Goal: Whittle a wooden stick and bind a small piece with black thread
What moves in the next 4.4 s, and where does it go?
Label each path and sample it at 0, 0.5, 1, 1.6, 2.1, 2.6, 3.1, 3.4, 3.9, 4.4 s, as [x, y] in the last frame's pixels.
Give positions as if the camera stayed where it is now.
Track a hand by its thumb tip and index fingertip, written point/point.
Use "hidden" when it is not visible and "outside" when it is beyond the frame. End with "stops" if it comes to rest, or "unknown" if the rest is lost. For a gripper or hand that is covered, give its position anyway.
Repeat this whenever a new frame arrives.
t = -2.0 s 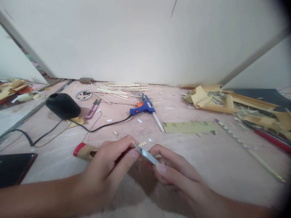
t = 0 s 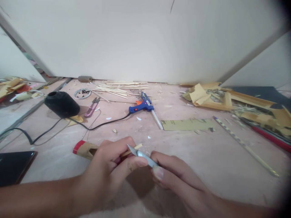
long wooden stick: [127, 153] [139, 143] [140, 146] [129, 152] [128, 152] [142, 146] [142, 146] [141, 146] [140, 149] [140, 152]
left hand: [145, 156]/[129, 170] [137, 148]/[134, 162] [139, 155]/[132, 168] [146, 157]/[131, 168] [147, 156]/[129, 168] [139, 152]/[145, 165] [139, 153]/[143, 167] [139, 152]/[143, 168] [144, 161]/[140, 169] [146, 163]/[140, 172]
right hand: [156, 165]/[143, 168] [151, 160]/[159, 178] [152, 161]/[157, 180] [151, 165]/[160, 184] [151, 166]/[163, 184] [152, 164]/[156, 178] [151, 163]/[143, 171] [152, 163]/[143, 170] [151, 167]/[152, 180] [151, 172]/[165, 186]

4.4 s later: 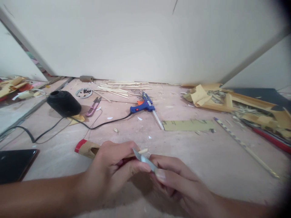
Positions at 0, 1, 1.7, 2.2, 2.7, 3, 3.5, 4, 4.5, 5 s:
metal utility knife: [149, 163] [150, 159] [150, 163] [150, 163] [150, 158] [150, 157] [149, 160] [148, 162] [149, 164] [150, 160]
long wooden stick: [142, 151] [142, 147] [141, 151] [129, 155] [129, 149] [132, 149] [140, 149] [141, 151] [141, 153] [135, 150]
left hand: [148, 162]/[142, 171] [139, 154]/[138, 171] [145, 163]/[138, 172] [148, 158]/[130, 170] [145, 150]/[130, 163] [139, 152]/[139, 164] [136, 158]/[146, 170] [146, 162]/[140, 173] [148, 165]/[134, 177] [142, 155]/[138, 170]
right hand: [152, 171]/[165, 185] [151, 167]/[161, 181] [154, 170]/[162, 184] [152, 169]/[163, 185] [152, 165]/[159, 179] [151, 162]/[158, 179] [151, 166]/[160, 181] [151, 168]/[161, 182] [151, 171]/[165, 186] [154, 165]/[165, 182]

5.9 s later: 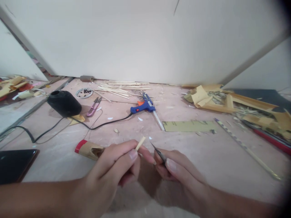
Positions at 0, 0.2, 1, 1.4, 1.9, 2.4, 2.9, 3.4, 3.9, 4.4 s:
metal utility knife: [162, 156] [162, 156] [157, 157] [156, 158] [155, 160] [153, 163] [153, 166] [152, 166] [152, 170] [166, 130]
long wooden stick: [139, 145] [139, 145] [140, 148] [139, 152] [144, 151] [143, 153] [144, 156] [143, 155] [143, 157] [129, 137]
left hand: [133, 150]/[149, 158] [133, 152]/[149, 162] [136, 150]/[149, 166] [139, 155]/[148, 168] [125, 166]/[138, 147] [146, 162]/[134, 176] [149, 164]/[134, 177] [147, 164]/[137, 180] [151, 168]/[141, 194] [131, 142]/[130, 159]
right hand: [163, 159]/[166, 177] [162, 159]/[168, 177] [160, 161]/[161, 180] [152, 163]/[148, 173] [153, 165]/[152, 177] [155, 169]/[161, 189] [156, 172]/[160, 194] [154, 175]/[147, 186] [154, 177]/[153, 195] [164, 138]/[170, 152]

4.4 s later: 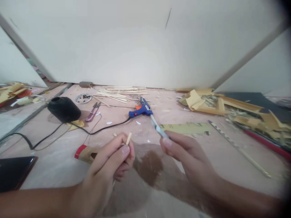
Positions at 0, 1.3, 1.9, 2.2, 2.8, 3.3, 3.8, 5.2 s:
metal utility knife: [162, 133] [137, 144] [146, 149] stops
long wooden stick: [128, 140] [142, 156] [144, 161] [141, 158] [141, 159] [144, 176] [140, 163] [85, 161]
left hand: [130, 145]/[129, 161] [142, 158]/[142, 178] [136, 160]/[131, 169] [133, 159]/[128, 167] [126, 161]/[127, 168] [130, 173]/[133, 179] [127, 163]/[125, 168] [118, 160]/[126, 160]
right hand: [160, 140]/[167, 154] [150, 156]/[142, 148] [150, 162]/[154, 169] [149, 161]/[149, 166] [146, 162]/[148, 166] [142, 182]/[147, 182] [144, 168]/[149, 174] [138, 180]/[146, 185]

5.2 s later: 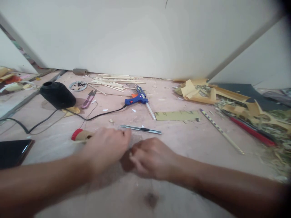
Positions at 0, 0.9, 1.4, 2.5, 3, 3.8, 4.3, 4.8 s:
long wooden stick: [82, 142] [111, 136] [106, 129] hidden hidden hidden hidden hidden
short wooden stick piece: hidden [145, 140] [144, 139] [149, 130] [140, 146] [130, 147] [136, 158] [137, 163]
pink thread snips: [89, 99] [89, 99] [89, 99] [89, 99] [89, 99] [89, 99] [88, 98] [101, 82]
left hand: [114, 141]/[122, 142] [133, 141]/[132, 143] [133, 146]/[124, 150] [147, 115]/[138, 119] [138, 145]/[133, 165] [134, 149]/[122, 160] [141, 163]/[126, 164] [137, 169]/[124, 169]
right hand: [131, 157]/[139, 162] [142, 142]/[145, 148] [141, 141]/[148, 148] [148, 135]/[151, 144] [147, 149]/[143, 149] [142, 129]/[142, 128] [93, 93]/[90, 94] [103, 78]/[104, 81]

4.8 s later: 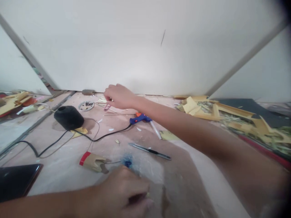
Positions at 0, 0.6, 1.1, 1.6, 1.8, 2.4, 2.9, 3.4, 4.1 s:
short wooden stick piece: [147, 195] [133, 178] [131, 171] [136, 168] [138, 172] [139, 176] [138, 176] [140, 172] [140, 175]
pink thread snips: [108, 105] [160, 167] [157, 156] [148, 168] [148, 171] [149, 176] [149, 175] [150, 172] [150, 175]
left hand: [147, 203]/[134, 203] [137, 181]/[126, 196] [134, 175]/[127, 195] [137, 174]/[135, 188] [139, 177]/[140, 190] [139, 182]/[137, 196] [139, 180]/[145, 193] [138, 171]/[130, 190] [141, 173]/[127, 187]
right hand: [110, 101]/[110, 103] [148, 167]/[154, 169] [154, 153]/[155, 161] [154, 174]/[149, 175] [150, 182]/[151, 177] [149, 187]/[147, 178] [148, 185]/[146, 178] [149, 179]/[150, 178] [150, 184]/[148, 179]

